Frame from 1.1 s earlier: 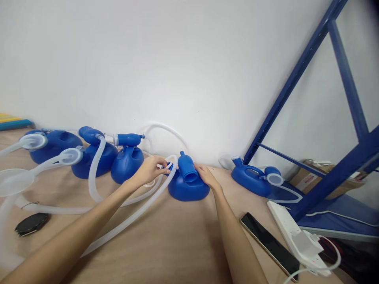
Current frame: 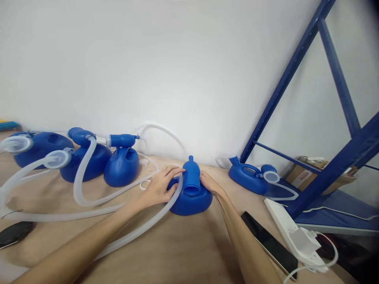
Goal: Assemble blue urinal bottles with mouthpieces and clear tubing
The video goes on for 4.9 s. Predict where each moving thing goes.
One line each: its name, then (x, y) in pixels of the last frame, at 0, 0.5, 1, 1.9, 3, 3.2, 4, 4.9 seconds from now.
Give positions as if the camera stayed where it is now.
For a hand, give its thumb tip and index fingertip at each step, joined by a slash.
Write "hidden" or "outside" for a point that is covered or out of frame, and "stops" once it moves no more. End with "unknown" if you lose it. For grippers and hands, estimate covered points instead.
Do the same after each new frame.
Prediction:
blue mouthpiece with hook: (191, 177) (191, 177) (189, 176) (189, 172) (197, 167) (196, 167) (196, 167) (196, 171)
white plastic ring: (146, 185) (149, 181) (152, 178) (181, 180) (193, 165) (192, 165) (191, 164) hidden
translucent cap with strap: (143, 162) hidden hidden hidden hidden hidden hidden (181, 166)
right hand: (192, 169)/(189, 178) (195, 174)/(198, 153) (195, 180)/(191, 159) (191, 173)/(192, 161) (205, 165)/(193, 164) (204, 165)/(192, 163) (202, 164)/(191, 162) (200, 153)/(200, 157)

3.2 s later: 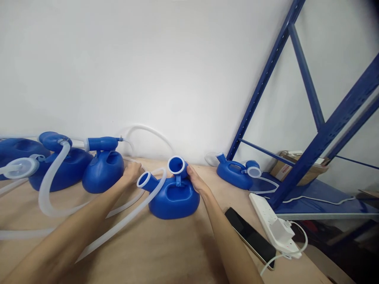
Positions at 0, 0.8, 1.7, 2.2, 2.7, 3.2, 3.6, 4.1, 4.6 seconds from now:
blue urinal bottle: (174, 202) (172, 202) (159, 208) stops
blue mouthpiece with hook: (178, 167) (177, 166) (177, 171) (180, 165) (177, 170) (175, 178) (157, 172) (203, 150) (202, 149)
translucent cap with strap: hidden hidden (148, 169) (152, 164) (120, 168) hidden (80, 175) (176, 138) (176, 133)
right hand: (186, 164)/(177, 163) (184, 163)/(175, 162) (179, 152)/(181, 157) (190, 148)/(188, 154) (192, 150)/(198, 153) (189, 145)/(197, 147) (173, 147)/(181, 150) (217, 135)/(218, 138) (218, 135)/(214, 137)

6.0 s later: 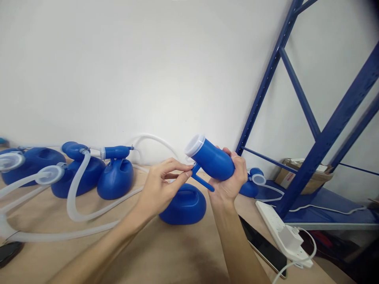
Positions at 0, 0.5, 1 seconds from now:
blue mouthpiece with hook: (213, 160) (215, 157) (192, 168)
translucent cap with strap: (195, 145) (195, 144) (180, 164)
left hand: (191, 171)/(195, 170) (193, 172)/(193, 162) (187, 179)/(184, 155)
right hand: (234, 153)/(233, 160) (237, 152)/(238, 160) (198, 153)/(194, 156)

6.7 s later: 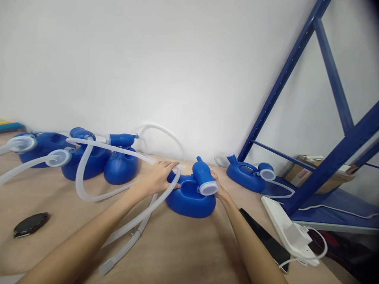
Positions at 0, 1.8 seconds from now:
left hand: (178, 186)/(178, 162) (183, 184)/(182, 170)

